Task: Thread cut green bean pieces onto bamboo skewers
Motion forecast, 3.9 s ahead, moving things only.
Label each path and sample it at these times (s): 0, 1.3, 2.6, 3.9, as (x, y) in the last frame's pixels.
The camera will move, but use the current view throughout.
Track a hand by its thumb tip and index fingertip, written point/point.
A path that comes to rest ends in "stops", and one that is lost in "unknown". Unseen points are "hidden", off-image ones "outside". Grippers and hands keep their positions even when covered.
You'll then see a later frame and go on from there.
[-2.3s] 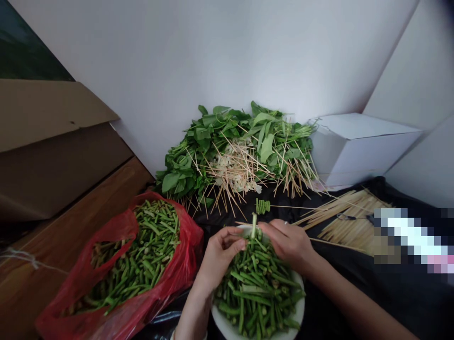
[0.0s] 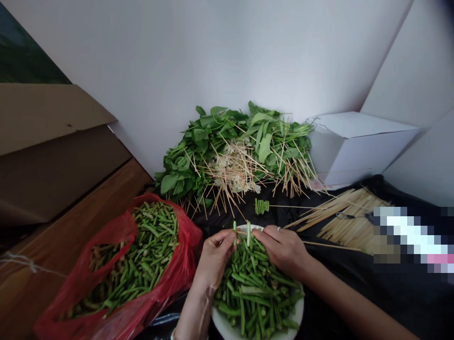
bamboo skewer with pale and green bean pieces: (248, 233) (251, 225) (253, 223) (249, 231)
thin green bean piece: (235, 232) (247, 225) (249, 223) (243, 232)
left hand: (238, 235)/(240, 233) (211, 265)/(206, 292) (256, 264)/(257, 258) (229, 237)/(225, 225)
right hand: (262, 239)/(252, 233) (267, 232)/(257, 226) (268, 229)/(259, 222) (269, 236)/(255, 230)

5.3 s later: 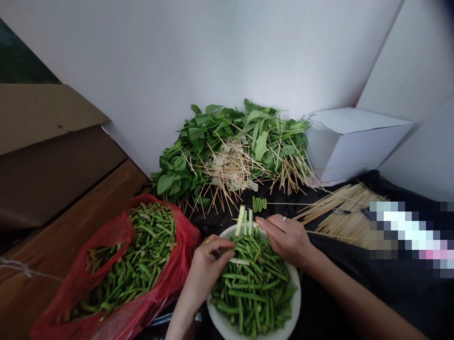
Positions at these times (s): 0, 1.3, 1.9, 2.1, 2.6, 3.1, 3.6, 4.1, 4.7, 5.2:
bamboo skewer with pale and green bean pieces: (250, 221) (250, 220) (244, 230) (244, 231) (243, 232) (248, 203) (259, 204) (258, 203) (256, 194) (313, 101)
bamboo skewer with green bean pieces: (263, 204) (263, 204) (263, 204) (263, 204) (263, 204) (263, 204) (263, 204) (263, 204) (261, 194) (315, 99)
thin green bean piece: (245, 222) (246, 220) (240, 232) (240, 233) (239, 232) hidden hidden hidden hidden hidden
thick pale bean piece: (240, 220) (241, 218) (234, 230) (234, 231) (234, 231) hidden hidden hidden hidden hidden
short green bean piece: hidden (226, 229) (225, 224) (225, 225) (230, 227) (237, 205) hidden hidden hidden hidden
left hand: (235, 250)/(237, 246) (225, 236)/(224, 231) (224, 232)/(222, 228) (226, 233)/(223, 229) (232, 235)/(229, 230) (228, 231)/(222, 219) (235, 236)/(234, 229) (241, 243)/(246, 239) (238, 241)/(243, 238) (239, 241)/(243, 237)
right hand: (271, 227)/(257, 220) (269, 226)/(257, 219) (264, 234)/(251, 228) (264, 235)/(251, 230) (261, 238)/(249, 231) (283, 205)/(275, 202) (287, 205)/(284, 207) (280, 213)/(281, 217) (292, 197)/(288, 196) (310, 140)/(301, 144)

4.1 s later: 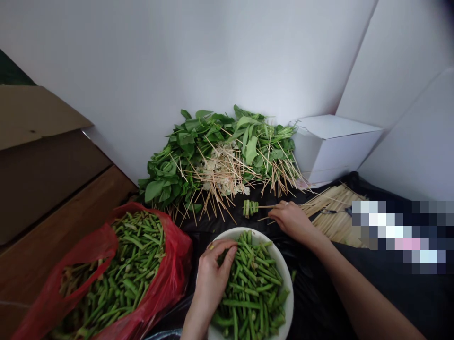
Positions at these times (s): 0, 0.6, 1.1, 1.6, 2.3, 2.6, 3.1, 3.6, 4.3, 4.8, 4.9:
bamboo skewer with pale and green bean pieces: (250, 208) (248, 198) (296, 110) hidden hidden hidden hidden hidden hidden hidden hidden
bamboo skewer with green bean pieces: (255, 207) (252, 199) (298, 108) hidden hidden hidden hidden hidden hidden hidden hidden
bamboo skewer: hidden hidden hidden hidden hidden hidden hidden hidden (283, 208) (218, 180) (230, 192)
left hand: (234, 249)/(238, 245) (231, 247)/(235, 244) (231, 248)/(235, 243) (230, 248)/(235, 244) (231, 247)/(233, 243) (231, 247)/(233, 242) (231, 247)/(233, 243) (229, 248)/(230, 243) (214, 263)/(218, 256) (235, 259)/(240, 257) (234, 259)/(238, 257)
right hand: (272, 216)/(272, 220) (282, 200)/(278, 199) (296, 145)/(289, 149) unknown

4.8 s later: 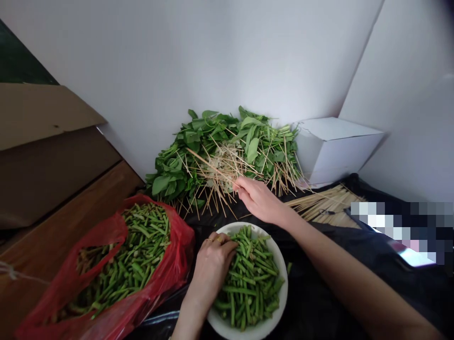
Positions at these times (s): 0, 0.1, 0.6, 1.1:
bamboo skewer: (221, 175) (232, 186) (228, 195) (241, 186)
left hand: (234, 249)/(239, 247) (233, 249)/(237, 247) (253, 256)/(251, 252) (171, 313)/(173, 312)
right hand: (244, 190)/(236, 193) (248, 195)/(242, 199) (246, 203)/(243, 208) (257, 195)/(253, 199)

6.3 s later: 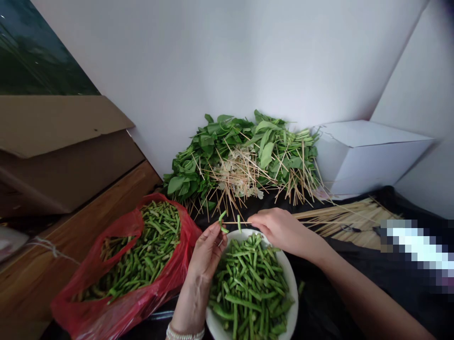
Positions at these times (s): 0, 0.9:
curved green bean piece: (222, 218) (233, 226)
left hand: (219, 226)/(217, 223) (232, 231)/(230, 231)
right hand: (258, 223)/(252, 231) (251, 229)/(248, 238)

